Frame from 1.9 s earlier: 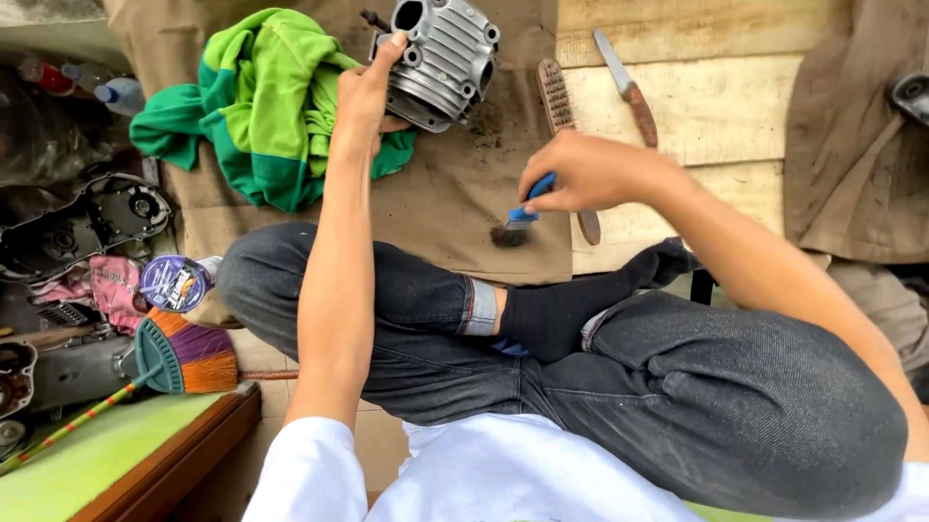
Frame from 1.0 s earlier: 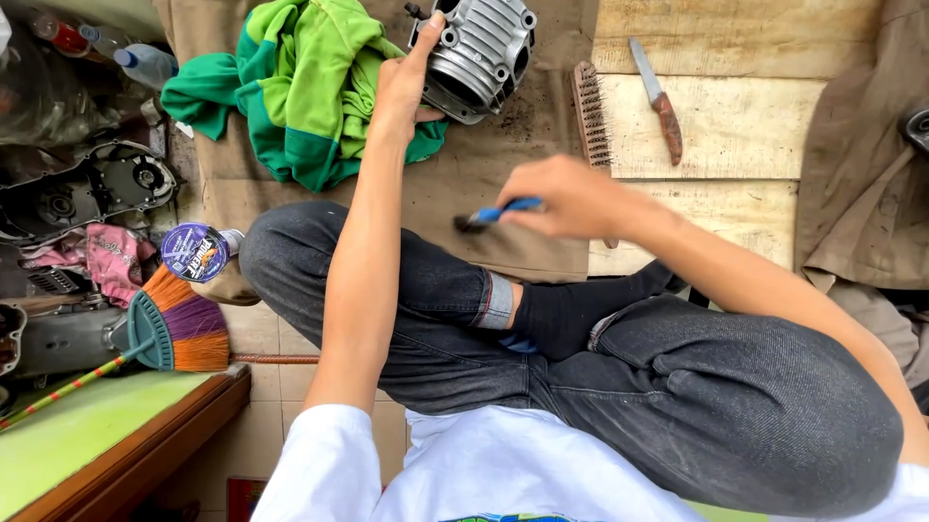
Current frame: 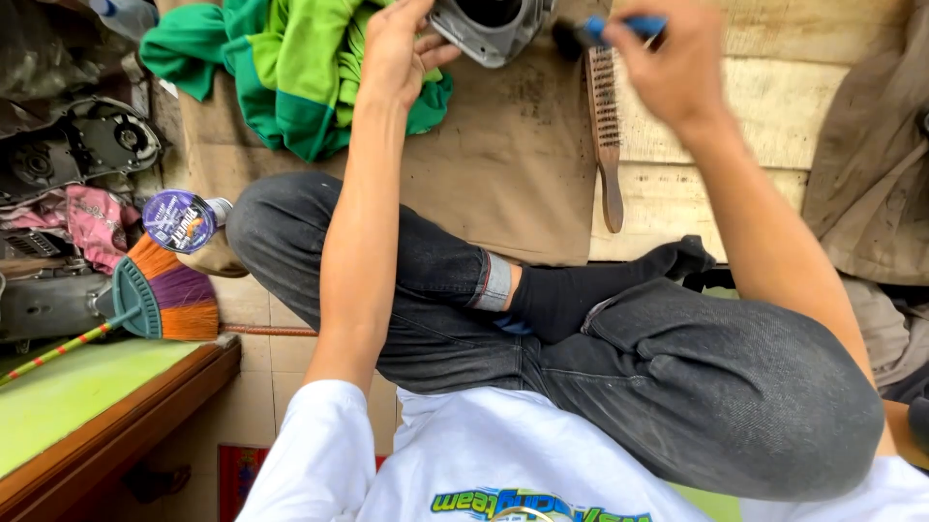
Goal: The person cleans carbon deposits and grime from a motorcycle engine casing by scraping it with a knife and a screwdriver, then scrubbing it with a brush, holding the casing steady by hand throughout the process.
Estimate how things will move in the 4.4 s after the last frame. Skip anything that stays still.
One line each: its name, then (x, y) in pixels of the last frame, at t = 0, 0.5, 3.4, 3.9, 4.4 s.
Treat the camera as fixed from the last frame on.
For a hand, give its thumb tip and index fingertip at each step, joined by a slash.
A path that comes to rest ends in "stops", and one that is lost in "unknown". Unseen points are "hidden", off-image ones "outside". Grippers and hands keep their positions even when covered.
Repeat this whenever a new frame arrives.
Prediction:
silver finned engine cylinder head: (491, 17) (477, 12) (458, 36) (497, 35) (510, 37)
blue-handled paintbrush: (617, 29) hidden (631, 120) (610, 102) (606, 68)
left hand: outside (411, 2)/(429, 0) (390, 5)/(407, 9) (436, 2)/(441, 2) (479, 8)/(476, 6)

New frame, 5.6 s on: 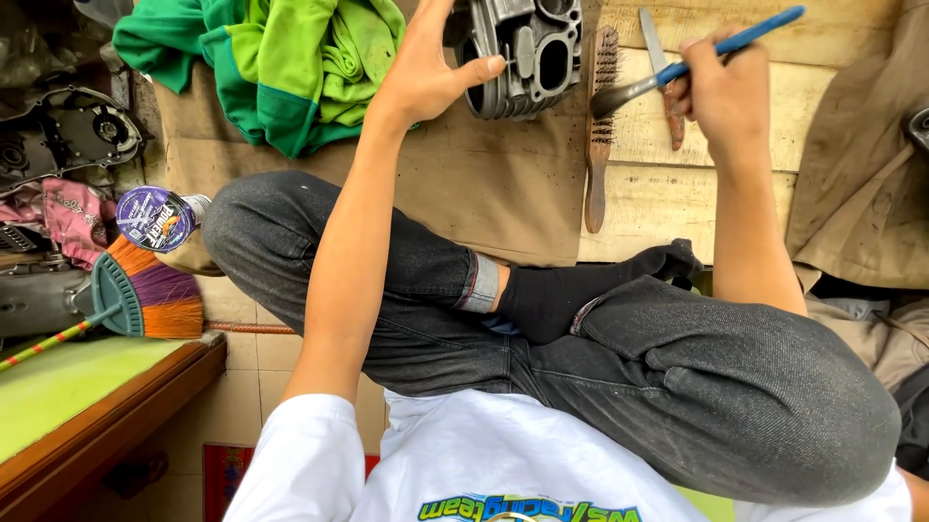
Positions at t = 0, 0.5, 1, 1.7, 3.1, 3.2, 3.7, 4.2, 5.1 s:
silver finned engine cylinder head: (523, 51) (516, 52) (511, 50) (506, 49) (502, 38) stops
blue-handled paintbrush: (685, 65) (634, 81) (536, 116) stops
left hand: (501, 66)/outside (493, 34)/outside (481, 29)/outside (482, 31)/outside (482, 37)/outside stops
right hand: (690, 41)/(694, 55) (641, 35)/(642, 85) (660, 109)/(691, 105) (644, 91)/(649, 71) (599, 87)/(601, 73) (605, 90)/(596, 69) (601, 100)/(587, 86) (590, 100)/(586, 79) (588, 98)/(594, 87)

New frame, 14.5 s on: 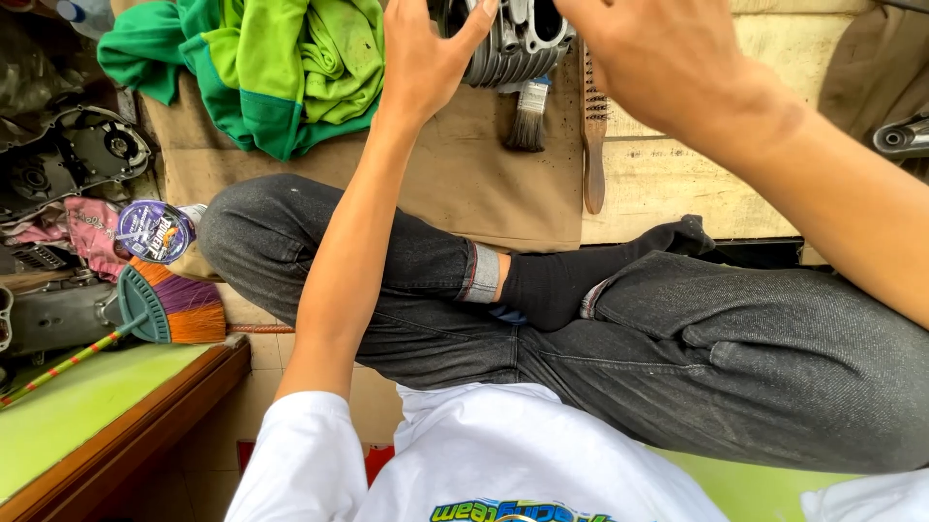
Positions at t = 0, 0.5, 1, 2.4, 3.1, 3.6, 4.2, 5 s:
silver finned engine cylinder head: (505, 32) (498, 21) (499, 30) outside outside outside (452, 1) (485, 15)
wooden-handled knife: hidden (543, 21) (558, 30) (578, 43) (611, 53) (621, 49) (601, 1) outside
left hand: (489, 6)/outside (487, 38)/outside (485, 45)/outside (487, 32)/outside (481, 40)/outside (490, 48)/outside (397, 6)/outside (461, 15)/(422, 1)

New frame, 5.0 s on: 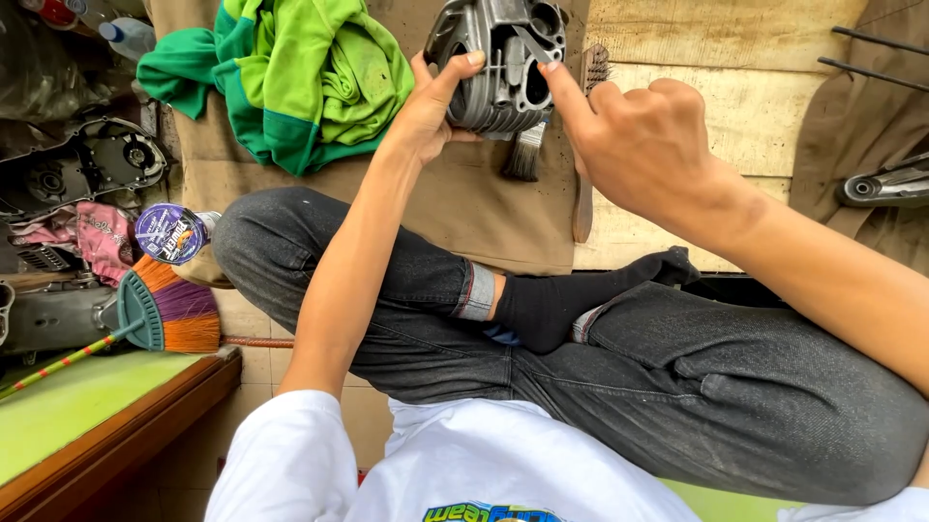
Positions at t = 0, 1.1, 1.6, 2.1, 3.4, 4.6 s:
right hand: (588, 101)/(560, 61) (591, 72)/(570, 60) (611, 87)/(560, 62) (594, 112)/(562, 67) (608, 108)/(564, 64) (584, 113)/(556, 50)

